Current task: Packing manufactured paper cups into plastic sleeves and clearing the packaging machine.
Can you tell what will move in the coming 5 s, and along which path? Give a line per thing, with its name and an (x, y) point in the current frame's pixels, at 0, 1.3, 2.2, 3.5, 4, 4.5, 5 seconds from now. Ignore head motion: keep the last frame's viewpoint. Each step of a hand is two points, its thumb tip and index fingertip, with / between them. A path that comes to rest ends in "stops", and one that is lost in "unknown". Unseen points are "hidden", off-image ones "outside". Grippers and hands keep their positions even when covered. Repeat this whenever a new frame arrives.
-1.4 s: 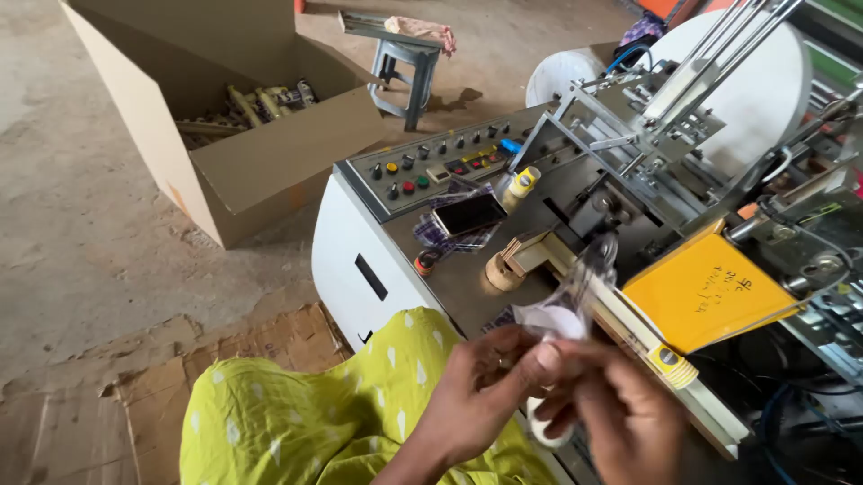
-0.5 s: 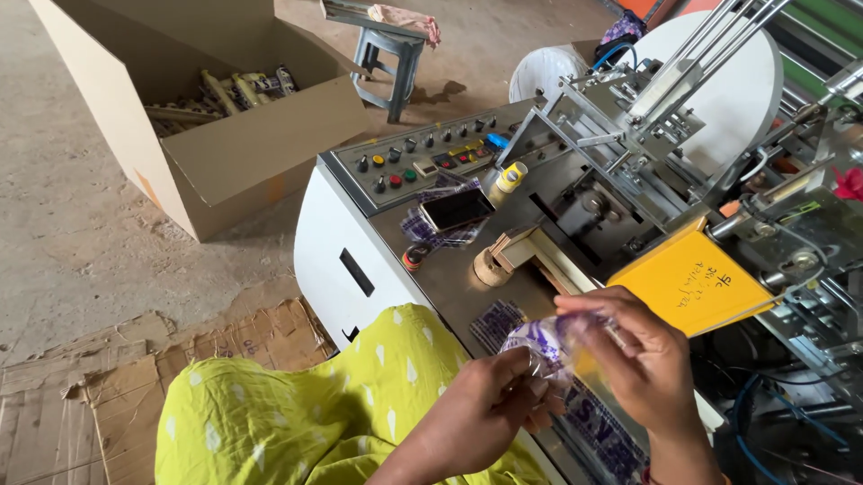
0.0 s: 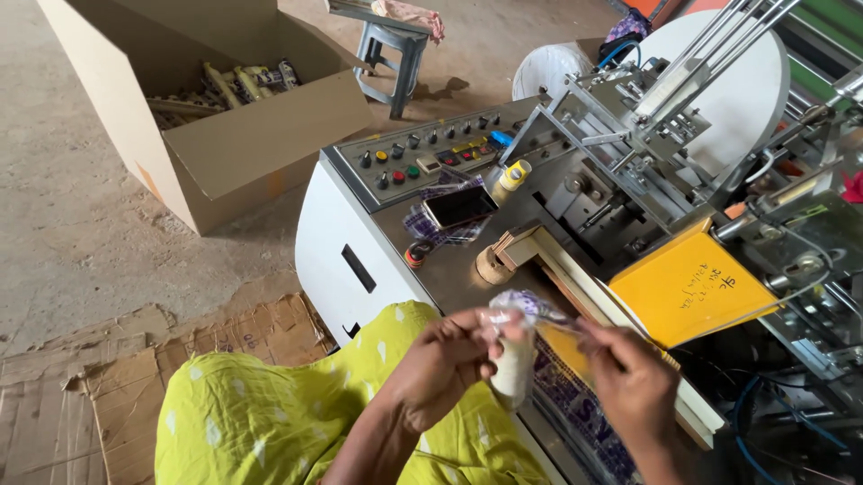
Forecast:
stack of paper cups in a printed plastic sleeve: (514, 350) (525, 384) (529, 377) hidden hidden (472, 376) outside
left hand: (498, 343)/(521, 331) (516, 359)/(517, 336) (525, 342)/(528, 369) outside unknown
right hand: (583, 341)/(583, 329) (543, 348)/(540, 310) (549, 361)/(558, 377) unknown

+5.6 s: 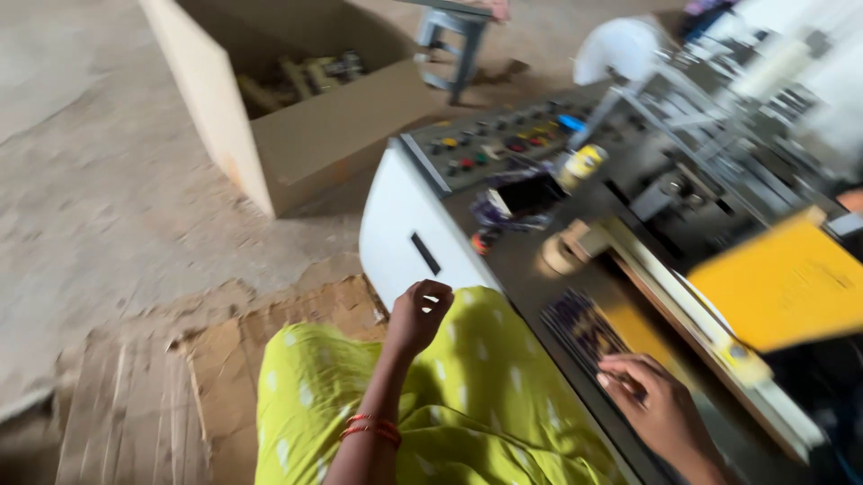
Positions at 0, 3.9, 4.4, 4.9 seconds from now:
right hand: (606, 377)/(606, 366) (662, 282)/(662, 281) (600, 352)/(601, 339) (602, 343)/(613, 349)

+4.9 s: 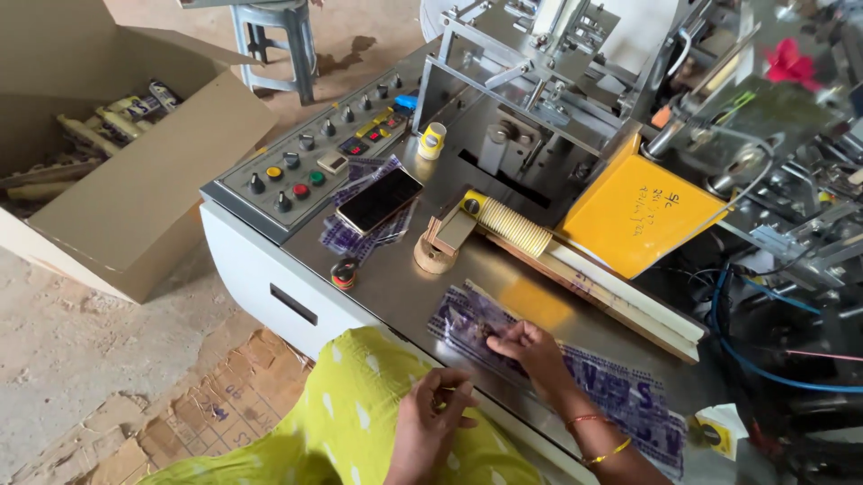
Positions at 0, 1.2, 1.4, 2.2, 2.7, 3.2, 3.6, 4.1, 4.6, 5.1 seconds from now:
single clear plastic sleeve with purple print: (546, 369) (497, 370) (495, 370) (514, 406) (477, 379) (457, 403) (497, 407) (498, 410) (487, 403) (213, 373)
left hand: (468, 388)/(468, 380) (436, 395)/(421, 410) (435, 399)/(425, 420) (443, 411)/(447, 394) (395, 370)/(399, 368) (375, 370)/(378, 367) (406, 393)/(401, 369) (396, 389)/(395, 383) (387, 378)/(388, 369) (113, 420)/(137, 404)
right hand: (495, 344)/(508, 344) (476, 429)/(456, 414) (459, 447)/(450, 424) (471, 401)/(489, 418) (451, 422)/(464, 442) (433, 438)/(445, 449) (443, 398)/(456, 420) (433, 402)/(444, 424) (426, 416)/(449, 440) (406, 430)/(436, 445)

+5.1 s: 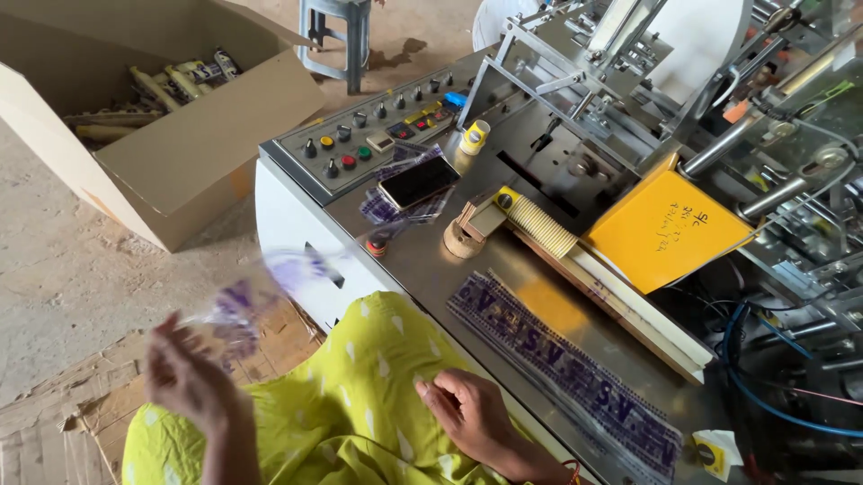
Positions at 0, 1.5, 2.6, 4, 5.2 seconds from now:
single clear plastic sleeve with purple print: (263, 299) (312, 334) stops
pile of flat purple-printed plastic sleeves: (566, 370) (552, 359) (541, 351) stops
left hand: (168, 325)/(188, 317) (293, 318)/(297, 326) stops
right hand: (423, 385)/(448, 404) (536, 383)/(558, 333) (494, 310)/(485, 283) (503, 299)/(493, 293) (501, 290)/(493, 284)

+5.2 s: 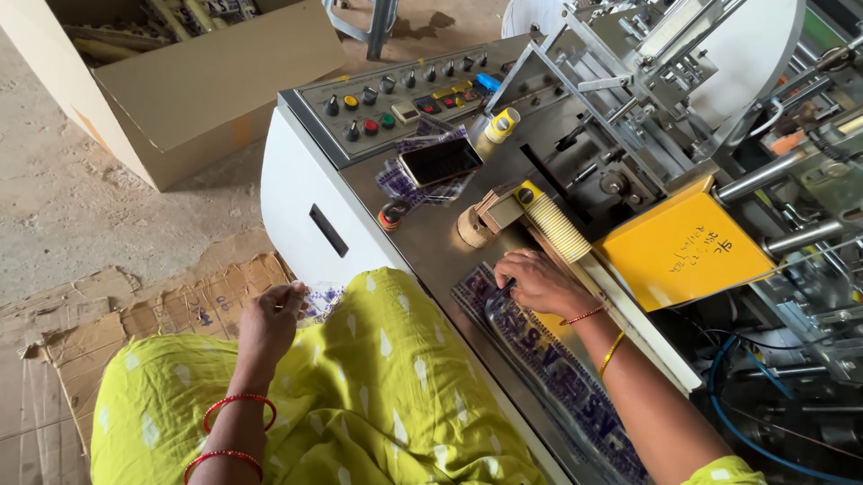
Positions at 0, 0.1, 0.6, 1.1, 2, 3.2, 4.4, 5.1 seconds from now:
right hand: (514, 292)/(507, 285) (507, 290)/(504, 282) (502, 326)/(514, 292) (518, 368)/(532, 336) (516, 365)/(531, 330) (567, 345)/(563, 329) (646, 443)/(652, 444) (635, 448)/(632, 450)

